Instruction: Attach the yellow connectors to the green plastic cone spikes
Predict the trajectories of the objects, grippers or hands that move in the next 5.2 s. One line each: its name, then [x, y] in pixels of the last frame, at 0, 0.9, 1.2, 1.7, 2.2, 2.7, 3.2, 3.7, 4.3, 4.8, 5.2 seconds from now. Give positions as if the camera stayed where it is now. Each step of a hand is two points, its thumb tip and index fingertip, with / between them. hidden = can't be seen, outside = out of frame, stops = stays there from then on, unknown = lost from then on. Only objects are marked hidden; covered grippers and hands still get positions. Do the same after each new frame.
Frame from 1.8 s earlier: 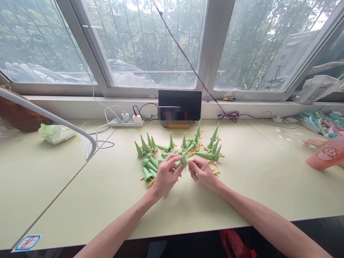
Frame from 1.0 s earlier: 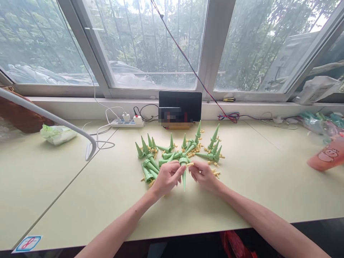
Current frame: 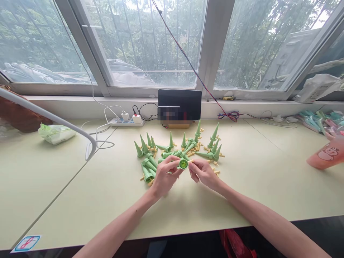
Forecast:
left hand: [185, 167]/[187, 169] [183, 159]/[184, 170] [181, 158]/[184, 173] [185, 166]/[186, 167] [185, 169]/[189, 161] [184, 169]/[192, 162] [183, 170]/[196, 166] [187, 166]/[183, 169] [189, 169]/[186, 169] stops

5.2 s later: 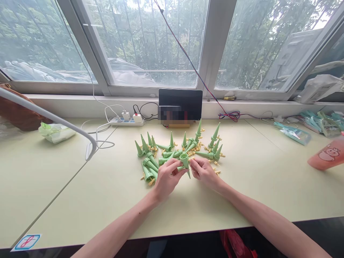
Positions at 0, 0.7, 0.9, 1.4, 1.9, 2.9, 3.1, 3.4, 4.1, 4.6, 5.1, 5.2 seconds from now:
left hand: [188, 169]/[186, 168] [184, 167]/[188, 163] [182, 167]/[189, 162] [179, 165]/[187, 163] [181, 166]/[184, 160] [184, 164]/[177, 151] [185, 165]/[178, 150] [183, 165]/[183, 154] [190, 174]/[193, 171] [194, 176]/[190, 173] [193, 175]/[186, 174] [192, 174]/[186, 174]

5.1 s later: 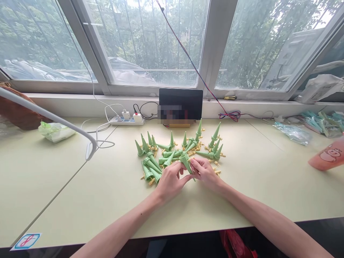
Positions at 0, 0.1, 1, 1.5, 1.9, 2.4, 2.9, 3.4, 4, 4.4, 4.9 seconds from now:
left hand: [193, 175]/[186, 174] [192, 174]/[186, 174] [182, 166]/[186, 164] [180, 164]/[181, 154] [178, 158]/[176, 151] [177, 156]/[179, 154] [185, 163]/[182, 163] [193, 172]/[185, 171] [188, 172]/[184, 169] [185, 168]/[184, 165] [178, 164]/[180, 156]

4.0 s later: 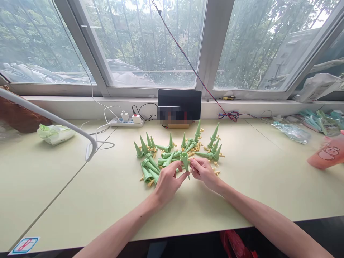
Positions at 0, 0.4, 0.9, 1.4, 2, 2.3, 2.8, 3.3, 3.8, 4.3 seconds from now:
left hand: [187, 172]/[184, 169] [185, 169]/[184, 166] [178, 165]/[179, 157] [177, 162]/[177, 161] [180, 166]/[183, 159] [186, 170]/[191, 169] [192, 173]/[184, 171] [189, 173]/[184, 170] [182, 168]/[183, 167] [179, 164]/[176, 167]

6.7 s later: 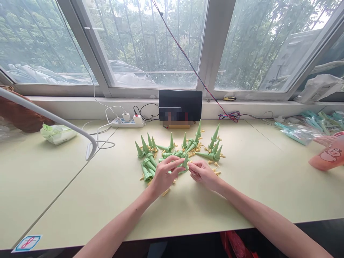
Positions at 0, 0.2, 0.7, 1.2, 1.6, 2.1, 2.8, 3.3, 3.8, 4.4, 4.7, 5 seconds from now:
green plastic cone spike: [185, 163] [187, 166] [193, 174] [188, 164] [186, 165] [184, 163] [185, 163] [184, 165] [183, 163] stops
left hand: [184, 168]/[187, 163] [181, 170]/[189, 164] [177, 171]/[191, 171] [188, 167]/[185, 170] [190, 170]/[188, 174] [185, 167]/[186, 171] [181, 162]/[182, 161] [186, 161]/[182, 173] [187, 166]/[180, 173] [184, 168]/[185, 168] [185, 165]/[184, 169] [185, 165]/[183, 169]
right hand: [188, 163]/[198, 174] [188, 165]/[199, 175] [187, 165]/[197, 176] [191, 159]/[197, 170] [189, 161]/[195, 172] [189, 162]/[197, 174] [190, 160]/[197, 172] [189, 163]/[196, 174] [189, 163]/[197, 174] [188, 164]/[197, 176] [188, 162]/[193, 174] [189, 160]/[191, 167]

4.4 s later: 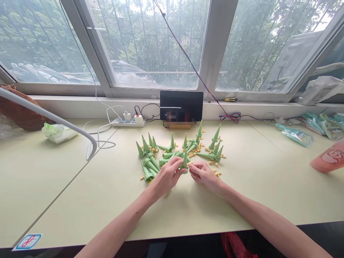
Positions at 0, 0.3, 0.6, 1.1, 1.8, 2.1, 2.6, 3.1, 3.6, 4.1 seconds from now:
left hand: [185, 168]/[186, 168] [185, 165]/[184, 169] [185, 165]/[183, 169] [186, 166]/[185, 169] [185, 168]/[188, 170] [182, 169]/[190, 165] [186, 163]/[183, 174] [189, 167]/[184, 175] [189, 167]/[185, 174] [187, 164]/[188, 167]
right hand: [188, 164]/[198, 176] [188, 162]/[193, 174] [190, 161]/[192, 168] [189, 163]/[190, 166] [189, 163]/[191, 168] [188, 163]/[191, 168] [192, 161]/[193, 164] [190, 161]/[193, 166] stops

